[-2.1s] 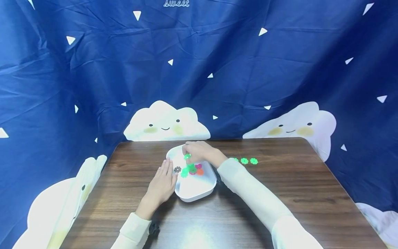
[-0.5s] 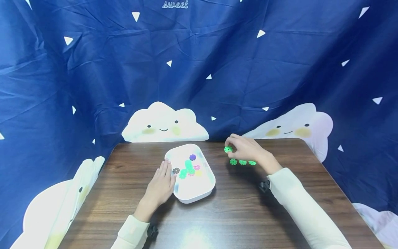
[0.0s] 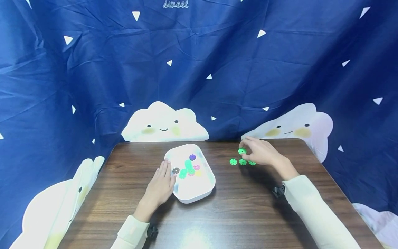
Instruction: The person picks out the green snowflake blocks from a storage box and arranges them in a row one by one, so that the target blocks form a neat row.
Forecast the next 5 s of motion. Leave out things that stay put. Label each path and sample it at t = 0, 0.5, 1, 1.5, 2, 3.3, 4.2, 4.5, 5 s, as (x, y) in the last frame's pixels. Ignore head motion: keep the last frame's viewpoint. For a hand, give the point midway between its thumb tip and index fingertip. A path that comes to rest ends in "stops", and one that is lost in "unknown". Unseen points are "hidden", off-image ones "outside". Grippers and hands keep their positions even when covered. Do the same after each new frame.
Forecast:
green snowflake block: (242, 151) (254, 154) (260, 157) (261, 160) (261, 162) hidden (262, 162) stops
right hand: (246, 152) (257, 156) (264, 158) (265, 161) (264, 161) (231, 156) (198, 158) (191, 158) (190, 159)

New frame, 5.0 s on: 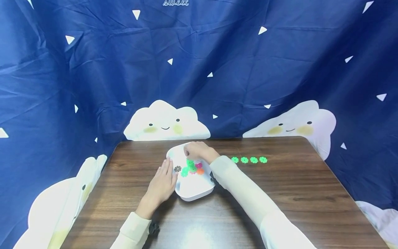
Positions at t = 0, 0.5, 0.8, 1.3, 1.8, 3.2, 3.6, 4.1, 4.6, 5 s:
green snowflake block: (190, 162) (189, 162) (188, 162) (188, 162) (187, 163) (197, 155) (209, 149) (226, 146) (243, 147) (256, 148)
right hand: (192, 157) (194, 161) (195, 163) (194, 163) (195, 164) (201, 157) (213, 151) (229, 147) (247, 148) (260, 149)

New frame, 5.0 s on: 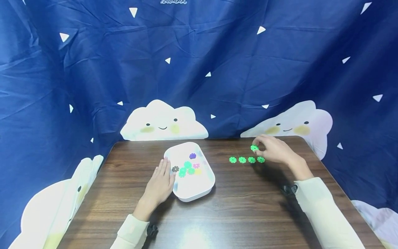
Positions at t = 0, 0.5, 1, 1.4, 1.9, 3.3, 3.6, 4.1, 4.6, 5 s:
green snowflake block: (254, 148) (267, 151) (271, 156) (271, 158) stops
right hand: (258, 149) (270, 153) (275, 156) (274, 159) (274, 160) (219, 155) (203, 158) (190, 160) (191, 159) (192, 163)

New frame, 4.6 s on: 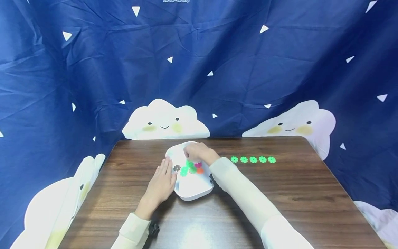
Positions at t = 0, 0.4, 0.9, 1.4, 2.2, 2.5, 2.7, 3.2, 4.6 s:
green snowflake block: (189, 164) (188, 164) (187, 164) (187, 164) (187, 163) (187, 161) (187, 158) (195, 154) (225, 165)
right hand: (193, 159) (193, 162) (195, 165) (194, 165) (194, 165) (193, 162) (192, 159) (198, 157) (229, 166)

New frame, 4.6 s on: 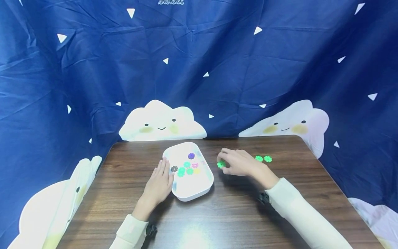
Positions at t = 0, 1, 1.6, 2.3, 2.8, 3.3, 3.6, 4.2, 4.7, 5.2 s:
green snowflake block: (221, 165) (234, 173) stops
right hand: (225, 165) (238, 174) (237, 176) (237, 175) (235, 170) (215, 160) (204, 158) (191, 159) stops

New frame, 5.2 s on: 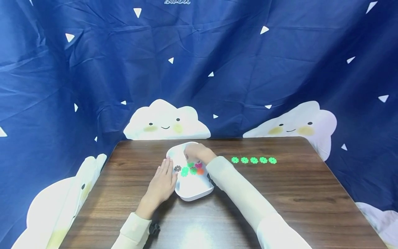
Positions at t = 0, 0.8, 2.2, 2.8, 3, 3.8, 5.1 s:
green snowflake block: (190, 165) hidden (188, 159) (194, 158) (199, 159) (219, 164) (246, 171)
right hand: (194, 161) (196, 166) (192, 161) (198, 160) (202, 161) (222, 165) (249, 172)

